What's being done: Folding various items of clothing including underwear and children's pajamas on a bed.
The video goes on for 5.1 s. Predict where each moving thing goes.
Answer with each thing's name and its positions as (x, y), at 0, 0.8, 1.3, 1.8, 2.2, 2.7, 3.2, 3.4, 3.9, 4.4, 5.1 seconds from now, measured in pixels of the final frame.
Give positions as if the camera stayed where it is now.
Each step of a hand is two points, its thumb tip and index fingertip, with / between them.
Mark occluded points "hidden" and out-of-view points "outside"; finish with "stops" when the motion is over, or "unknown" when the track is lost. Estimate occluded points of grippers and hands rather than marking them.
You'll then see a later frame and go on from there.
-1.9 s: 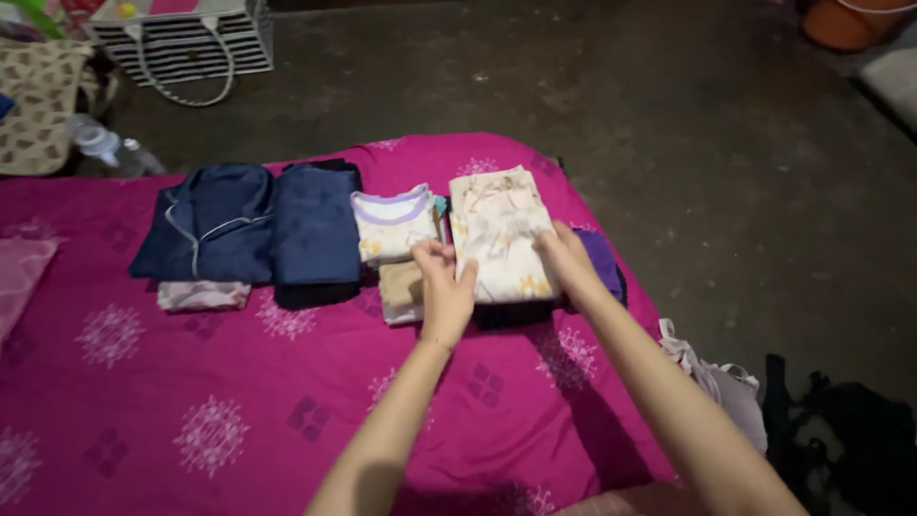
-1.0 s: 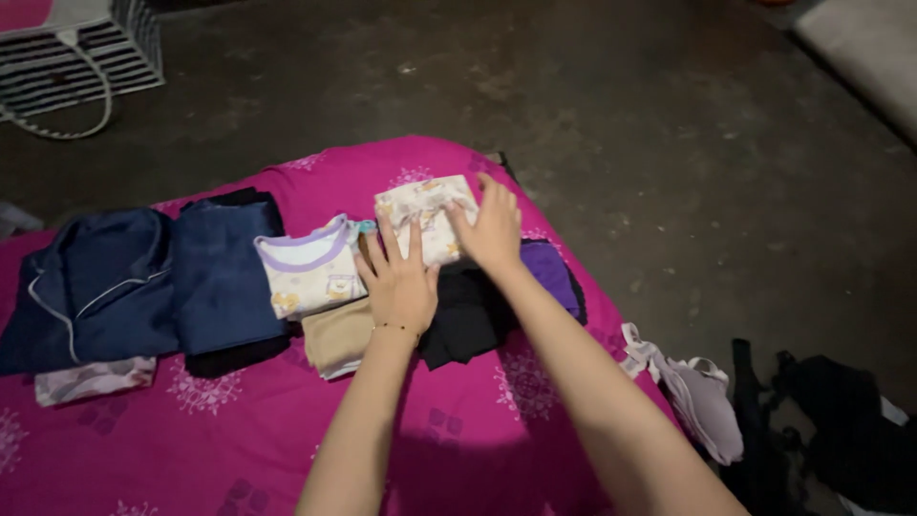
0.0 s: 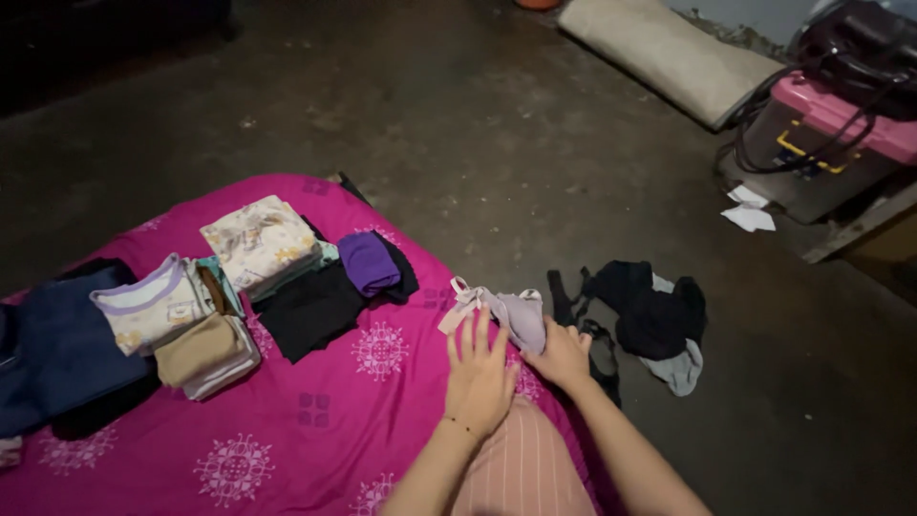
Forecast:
lilac bra: (519, 317) (409, 317) (331, 432) (283, 485) (292, 461) (283, 429) (274, 515) (313, 476) (356, 443) (376, 397) (374, 382)
folded purple garment: (368, 262) (368, 262) (368, 262) (368, 262) (368, 262) (368, 262) (368, 262) (368, 262) (368, 262) (363, 264) (362, 307)
left hand: (514, 369)/(501, 323) (396, 365)/(389, 344) (249, 457)/(157, 432) (208, 483)/(188, 447) (232, 466)/(246, 428) (228, 434)/(301, 436) (255, 433)/(309, 419) (272, 435)/(320, 417) (322, 431)/(365, 422) (338, 384)/(365, 369) (332, 367)/(354, 348)
right hand: (524, 356)/(547, 318) (416, 325)/(420, 324) (301, 412)/(317, 414) (254, 460)/(267, 455) (210, 439)/(248, 415) (223, 421)/(261, 413) outside (284, 425)/(288, 429) (337, 384)/(329, 399) (353, 285)/(378, 261) (350, 290)/(358, 284)

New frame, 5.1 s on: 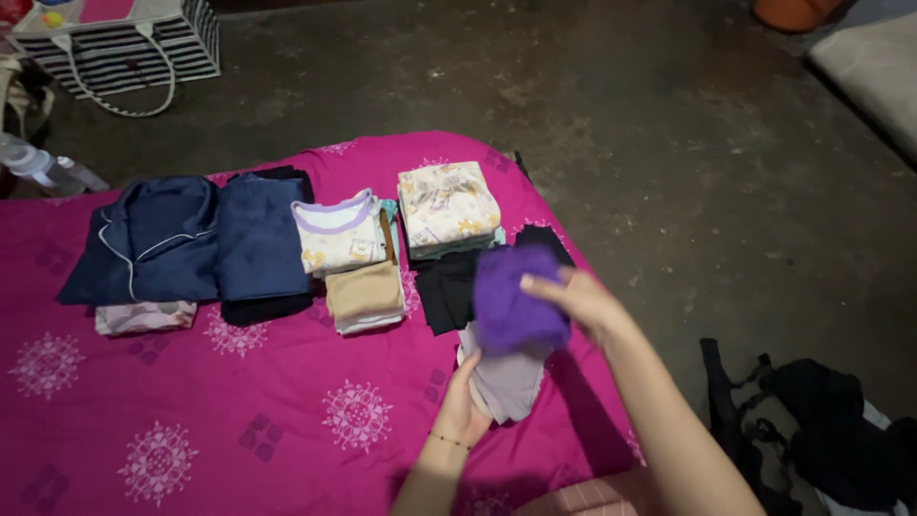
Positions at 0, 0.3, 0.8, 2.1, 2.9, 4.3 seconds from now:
lilac bra: (506, 378) (495, 390) (504, 371) (528, 267) (527, 269) (541, 274)
folded purple garment: (519, 298) (532, 349) (543, 351) (552, 253) (547, 253) (532, 258)
left hand: (476, 350)/(499, 337) (476, 354)/(499, 339) (499, 347)/(511, 328) (562, 301)/(549, 249) (560, 304)/(535, 272) (548, 323)/(535, 300)
right hand: (527, 281)/(527, 275) (543, 329)/(544, 314) (535, 333)/(540, 314) (567, 232)/(567, 218) (561, 247)/(567, 220) (521, 288)/(530, 238)

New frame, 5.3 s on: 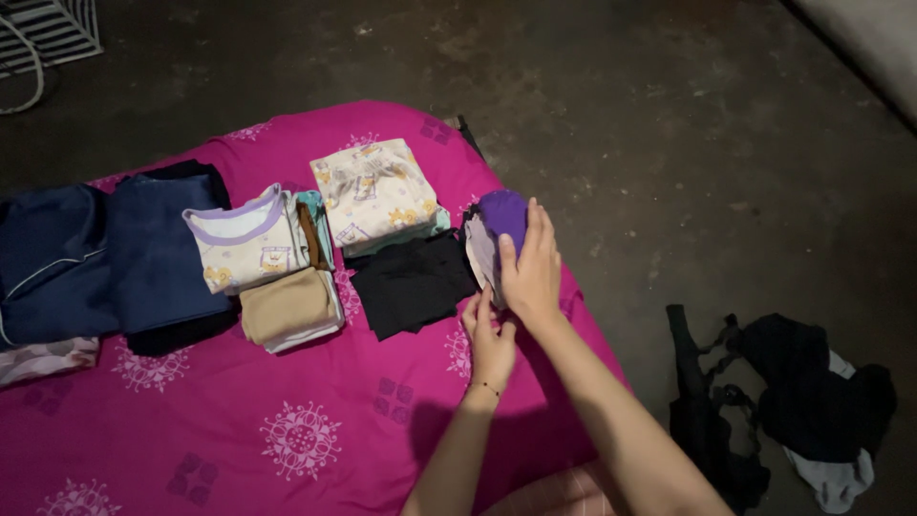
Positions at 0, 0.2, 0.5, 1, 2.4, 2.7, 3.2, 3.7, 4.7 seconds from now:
lilac bra: (483, 255) (488, 254) (489, 249) (494, 272) stops
folded purple garment: (504, 222) (511, 219) (513, 213) (496, 240) stops
black underwear: (785, 354) (785, 354) (785, 354) (785, 354) (785, 354) (785, 354) (787, 373) (629, 371) (370, 439)
gray underwear: (828, 476) (828, 476) (828, 476) (828, 476) (828, 476) (784, 463) stops
left hand: (511, 321)/(487, 285) (513, 323)/(489, 282) (509, 325)/(485, 281) (513, 320)/(482, 283) (648, 400)/(648, 363) (658, 409)/(661, 374) (656, 401)/(657, 371) (598, 432)/(602, 349) (224, 442)/(239, 447)
right hand: (502, 237)/(537, 201) (516, 231)/(542, 200) (505, 243)/(539, 201) (515, 284)/(500, 245) (785, 417)/(830, 394) (757, 425)/(783, 418) (806, 397)/(829, 381) (701, 380)/(685, 333) (488, 374)/(479, 381)

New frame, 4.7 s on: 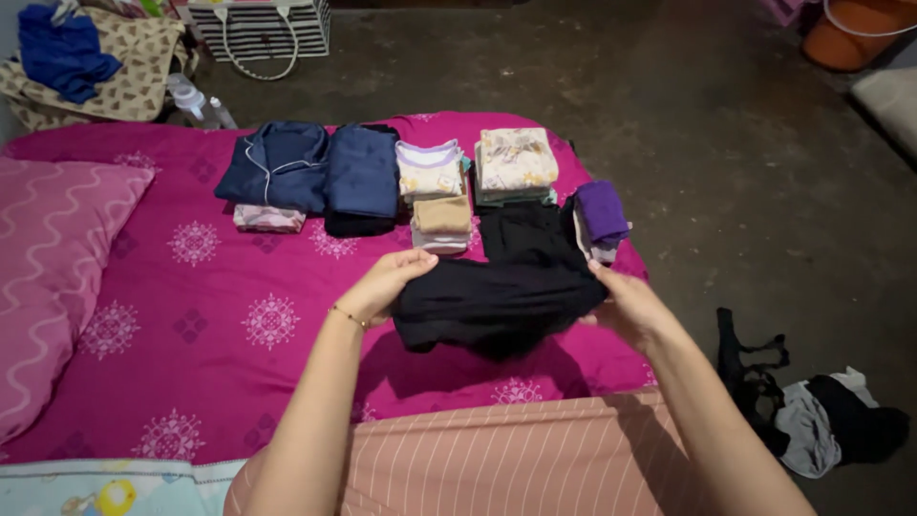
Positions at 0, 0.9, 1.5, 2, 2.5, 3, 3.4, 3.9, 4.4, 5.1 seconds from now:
black underwear: (494, 305) (469, 330) (489, 303) (496, 292) (496, 311) (485, 305) (490, 322) (463, 277) (470, 328) (466, 308)
left hand: (430, 257)/(434, 265) (459, 392)/(462, 381) (383, 271)/(402, 285) (388, 270)/(405, 276) (367, 259)/(394, 270) (362, 266)/(384, 279) (368, 266)/(387, 279) (352, 258)/(359, 257) (400, 355)/(397, 358) (472, 293)/(452, 270)
right hand: (591, 267)/(580, 278) (549, 314)/(540, 304) (590, 246)/(579, 258) (599, 249)/(597, 263) (605, 244)/(590, 260) (615, 250)/(617, 279) (608, 271)/(618, 305) (568, 255)/(565, 247) (549, 330)/(549, 328) (485, 328)/(484, 340)

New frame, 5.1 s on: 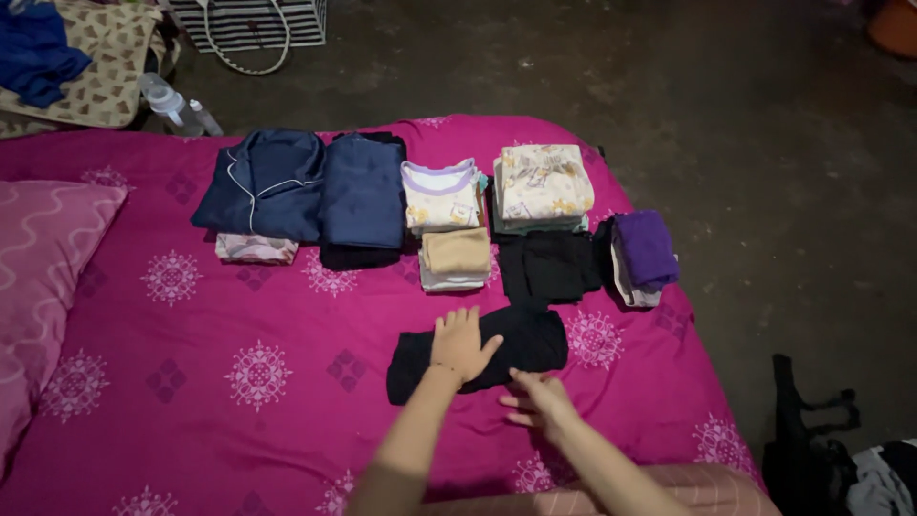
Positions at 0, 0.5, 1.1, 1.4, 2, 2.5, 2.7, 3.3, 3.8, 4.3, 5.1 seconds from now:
black underwear: (490, 351) (512, 274) (493, 366) (493, 360) (474, 366) (543, 291) (555, 268) stops
gray underwear: (881, 484) (881, 484) (881, 484) (881, 484) (881, 484) (881, 484) (881, 484) (881, 484) (881, 484) (881, 484) (828, 401)
black underwear: (904, 462) (904, 462) (904, 462) (904, 462) (904, 462) (904, 462) (904, 462) (904, 462) (904, 462) (904, 462) (795, 451)
left hand: (498, 337)/(474, 308) (486, 283)/(495, 275) (486, 415)/(455, 380) (493, 429)/(497, 401) (468, 359)/(452, 357) (429, 339)/(452, 349) (433, 340)/(451, 352) (434, 343)/(450, 353) (432, 347)/(445, 351) (554, 340)/(546, 330) (709, 359)/(714, 332)
right hand: (511, 372)/(509, 383) (544, 289)/(543, 297) (520, 434)/(517, 389) (520, 408)/(517, 395) (474, 357)/(460, 326) (547, 275)/(555, 270) (570, 262)/(580, 265) (530, 278)/(539, 242) (531, 273)/(543, 233) (830, 410)/(842, 395) (861, 373)/(849, 376)

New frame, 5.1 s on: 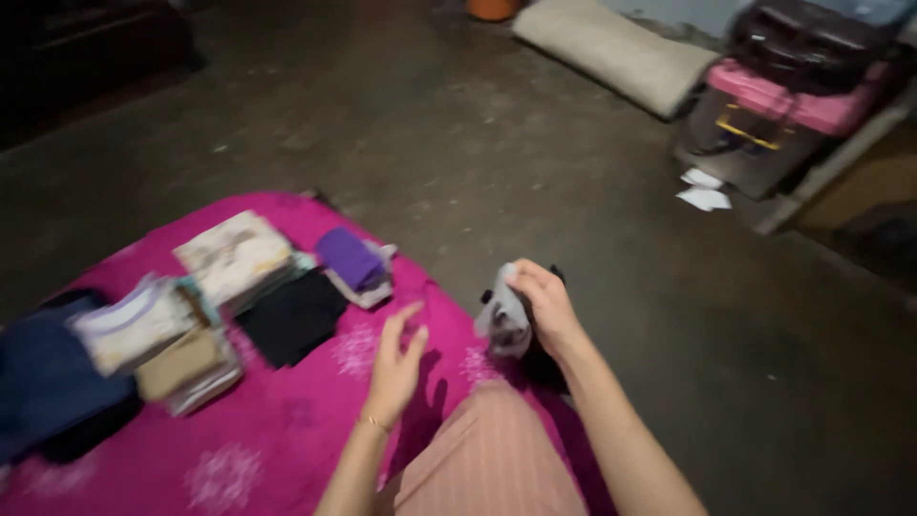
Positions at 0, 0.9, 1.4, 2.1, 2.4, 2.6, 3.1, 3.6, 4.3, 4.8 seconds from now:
gray underwear: (504, 311) (260, 513) (217, 489) outside (262, 511) (259, 494) (269, 473) (268, 494) outside outside
black underwear: (533, 351) (304, 476) stops
left hand: (423, 332)/(419, 308) (150, 495)/(173, 495) outside outside outside outside (260, 454)/(237, 443) (247, 508)/(241, 498) outside outside/(235, 512)
right hand: (510, 277)/(506, 284) (333, 422)/(343, 412) (306, 349)/(332, 350) (378, 465)/(370, 454) (345, 419)/(346, 405) (311, 395)/(316, 381) (323, 459)/(318, 470) (314, 492)/(325, 497) (239, 512)/(226, 505) (278, 457)/(278, 463)

